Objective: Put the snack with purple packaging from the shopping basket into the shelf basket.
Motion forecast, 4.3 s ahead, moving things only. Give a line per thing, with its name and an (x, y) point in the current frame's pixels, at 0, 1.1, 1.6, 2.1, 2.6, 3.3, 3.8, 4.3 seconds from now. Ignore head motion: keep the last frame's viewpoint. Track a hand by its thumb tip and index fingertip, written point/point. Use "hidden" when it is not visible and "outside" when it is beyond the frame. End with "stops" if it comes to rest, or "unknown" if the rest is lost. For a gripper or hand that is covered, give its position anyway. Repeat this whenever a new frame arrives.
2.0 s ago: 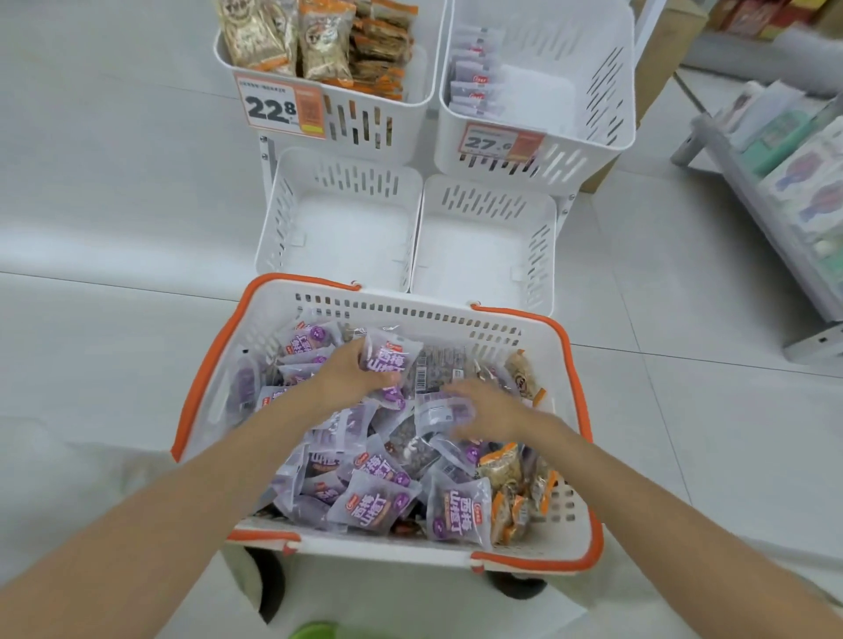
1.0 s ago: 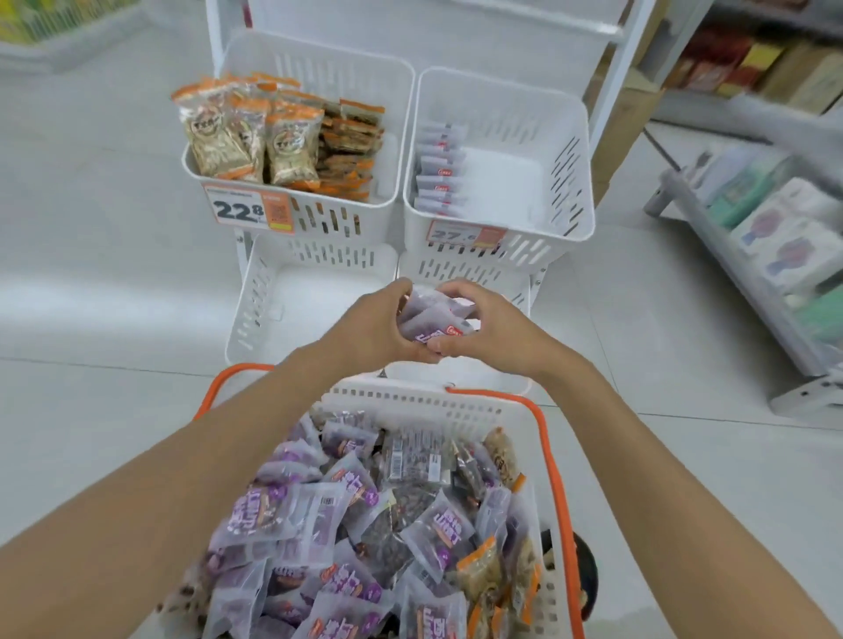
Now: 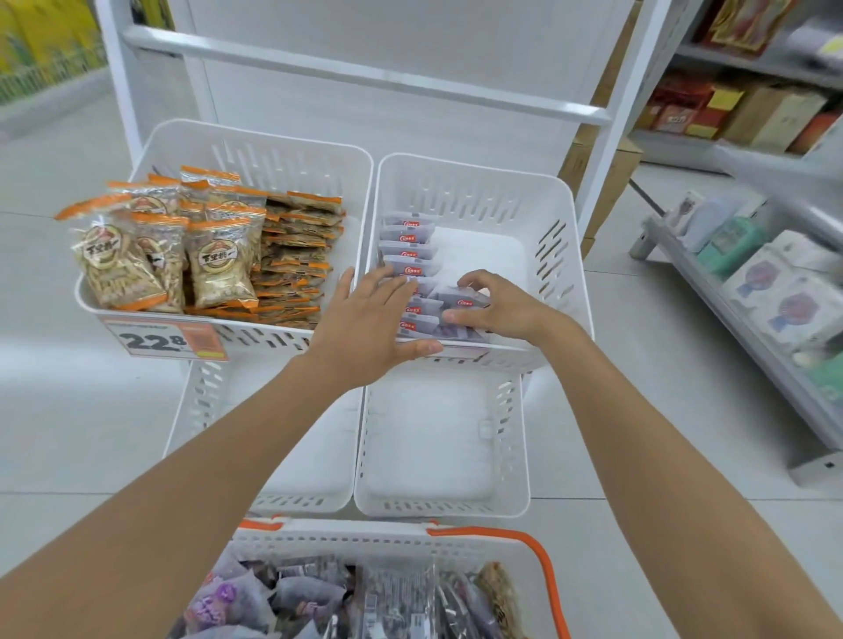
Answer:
bunch of purple snack packets: hidden outside outside outside (366, 516) (468, 269) (458, 269) (463, 275)
left hand: (440, 340)/(412, 280) outside/(314, 616) outside outside/(226, 629) (368, 571)/(376, 497) (438, 350)/(411, 257) (439, 349)/(411, 258) (434, 356)/(410, 266)
right hand: (441, 317)/(453, 289) outside outside/(296, 630) outside/(327, 624) (364, 556)/(369, 434) (465, 282)/(471, 253) (449, 285)/(481, 240) (450, 313)/(469, 256)

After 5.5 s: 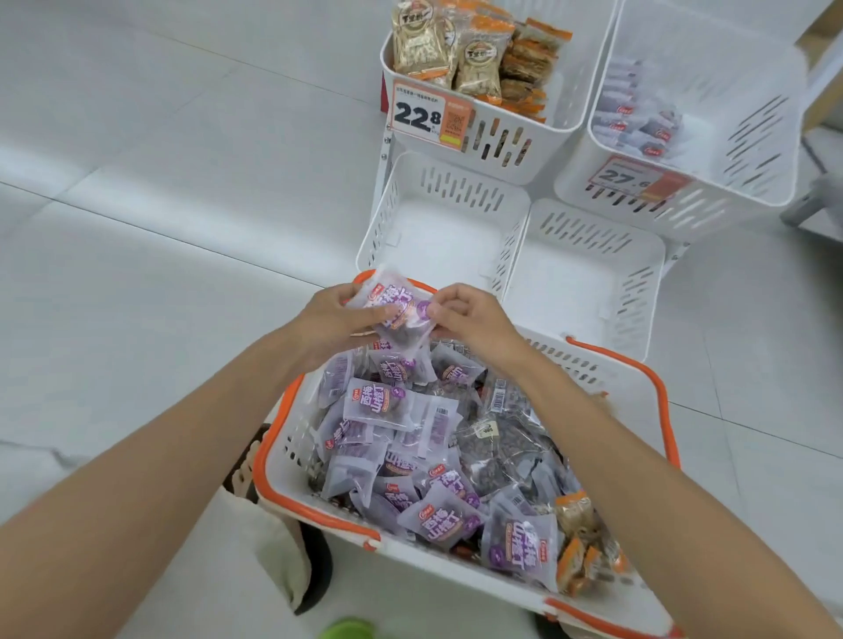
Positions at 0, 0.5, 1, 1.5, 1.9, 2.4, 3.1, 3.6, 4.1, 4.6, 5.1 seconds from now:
bunch of purple snack packets: (393, 307) (355, 289) (521, 260) (760, 68) (676, 113) (659, 99) (666, 83) stops
bunch of purple snack packets: hidden hidden hidden hidden hidden hidden (440, 311) (406, 345) (388, 339) (484, 296) (722, 77)
left hand: (397, 319)/(387, 306) (351, 274)/(352, 273) (519, 293)/(515, 245) (662, 127)/(647, 59) (658, 110)/(640, 60) (658, 106)/(642, 56) (568, 195)/(566, 174) (390, 330)/(384, 312) (393, 341)/(376, 332) (489, 325)/(481, 296) (686, 141)/(690, 56)
right hand: (427, 314)/(427, 312) (464, 303)/(460, 304) (533, 268)/(569, 189) (763, 61)/(795, 41) (653, 123)/(677, 98) (649, 96)/(653, 78) (605, 189)/(598, 167) (379, 433)/(395, 358) (405, 460)/(414, 376) (497, 280)/(491, 276) (705, 108)/(714, 83)

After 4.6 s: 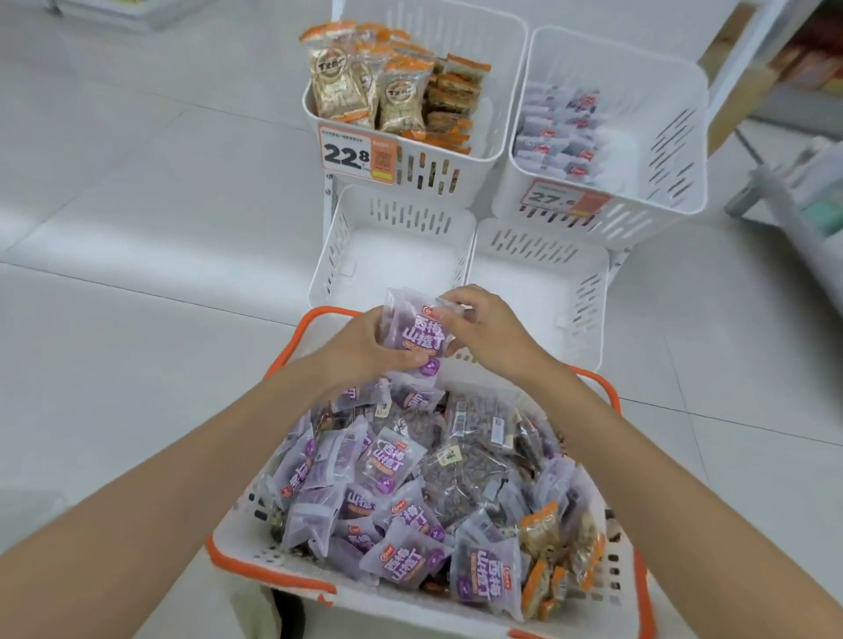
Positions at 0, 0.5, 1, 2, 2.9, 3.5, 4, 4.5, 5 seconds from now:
bunch of purple snack packets: (416, 329) (613, 105) (638, 190) (649, 189) (649, 189) (649, 189) (649, 189) (649, 189) hidden
bunch of purple snack packets: hidden hidden hidden hidden (434, 411) (354, 376) (538, 246) (631, 175) (627, 185)
left hand: (429, 355)/(419, 327) (594, 164)/(589, 85) (563, 151)/(553, 92) (514, 287)/(512, 266) (441, 414)/(430, 399) (362, 367)/(355, 357) (536, 283)/(522, 209) (568, 196)/(552, 131) (552, 205)/(551, 170)
right hand: (433, 310)/(430, 306) (606, 133)/(611, 109) (636, 210)/(634, 194) (555, 342)/(547, 332) (451, 387)/(453, 405) (425, 390)/(417, 372) (541, 250)/(535, 226) (617, 187)/(620, 173) (602, 188)/(606, 160)

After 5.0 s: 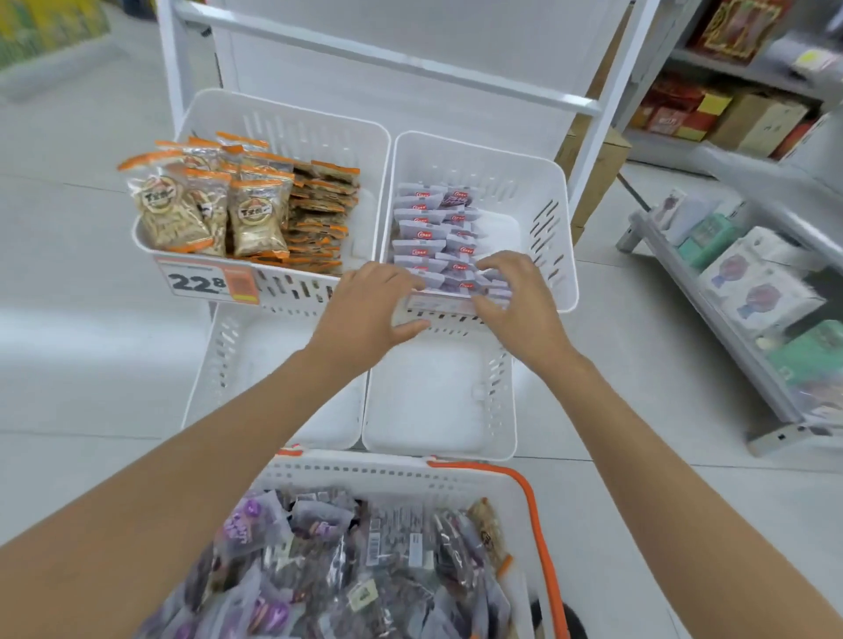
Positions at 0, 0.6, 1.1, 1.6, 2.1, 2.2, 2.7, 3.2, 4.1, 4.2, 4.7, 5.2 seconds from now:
bunch of purple snack packets: hidden hidden (187, 585) (208, 574) (169, 576) (205, 566) (362, 448) (538, 217) (501, 254) (502, 253) stops
left hand: (428, 324)/(423, 285) (177, 578)/(167, 529) (203, 601)/(200, 606) (226, 610)/(229, 565) (193, 595)/(200, 554) (222, 591)/(229, 551) (368, 523)/(356, 428) (471, 289)/(452, 201) (467, 293)/(447, 225) (466, 294)/(445, 230) (324, 478)/(317, 435) outside/(275, 574)
right hand: (476, 299)/(476, 270) outside/(201, 628) outside/(256, 607) (233, 560)/(232, 527) (270, 624)/(275, 591) (268, 583)/(266, 530) (349, 509)/(347, 415) (516, 247)/(536, 186) (498, 273)/(495, 238) (499, 275)/(498, 230) (384, 493)/(372, 455) (306, 631)/(299, 597)

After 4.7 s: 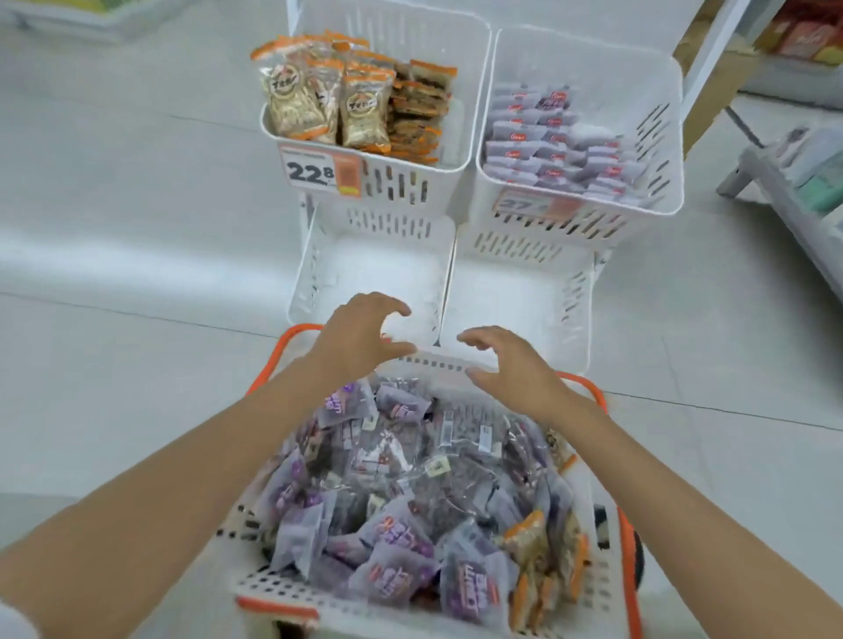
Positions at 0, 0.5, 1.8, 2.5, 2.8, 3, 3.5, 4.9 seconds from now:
bunch of purple snack packets: hidden (388, 461) (661, 92) (601, 123) (606, 118) (606, 118) (606, 118) hidden
bunch of purple snack packets: hidden hidden hidden hidden hidden (475, 583) (467, 535) (633, 91)
left hand: (415, 352)/(409, 318) (383, 471)/(371, 426) (549, 196)/(534, 110) (551, 191)/(538, 125) (538, 218)/(541, 174) (464, 330)/(466, 298) (459, 527)/(463, 457) (545, 171)/(524, 90)
right hand: (467, 372)/(456, 340) (397, 471)/(391, 447) (663, 102)/(680, 62) (577, 129)/(604, 102) (553, 208)/(568, 169) (502, 372)/(496, 339) (466, 545)/(464, 521) (627, 107)/(647, 72)

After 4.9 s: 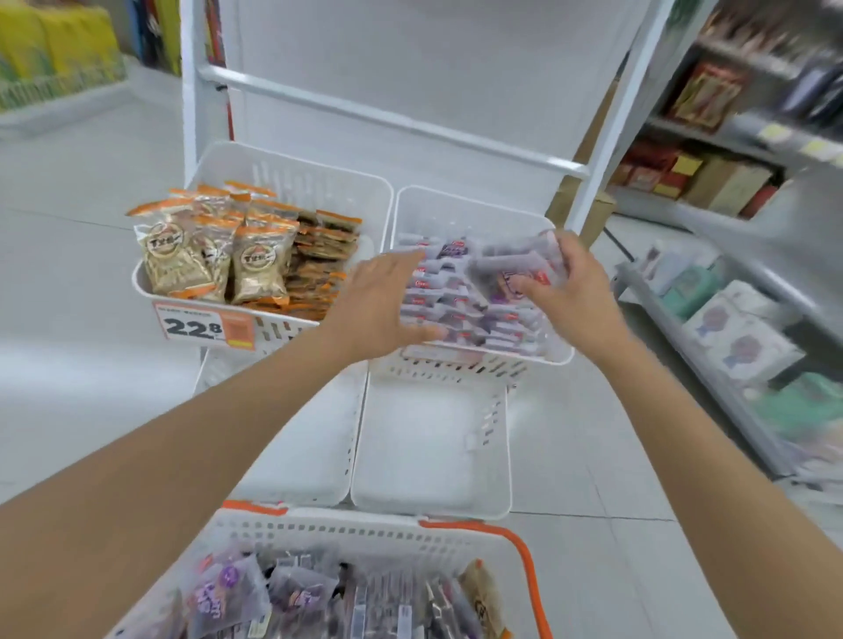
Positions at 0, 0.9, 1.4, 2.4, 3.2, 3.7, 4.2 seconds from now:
bunch of purple snack packets: (518, 270) (499, 242) (507, 244) stops
left hand: (448, 329)/(424, 251) (443, 283)/(428, 232) (431, 293)/(427, 267) outside outside/(171, 635) outside outside/(174, 627)
right hand: (515, 280)/(528, 252) (488, 239)/(500, 230) (484, 273)/(494, 252) outside outside outside outside

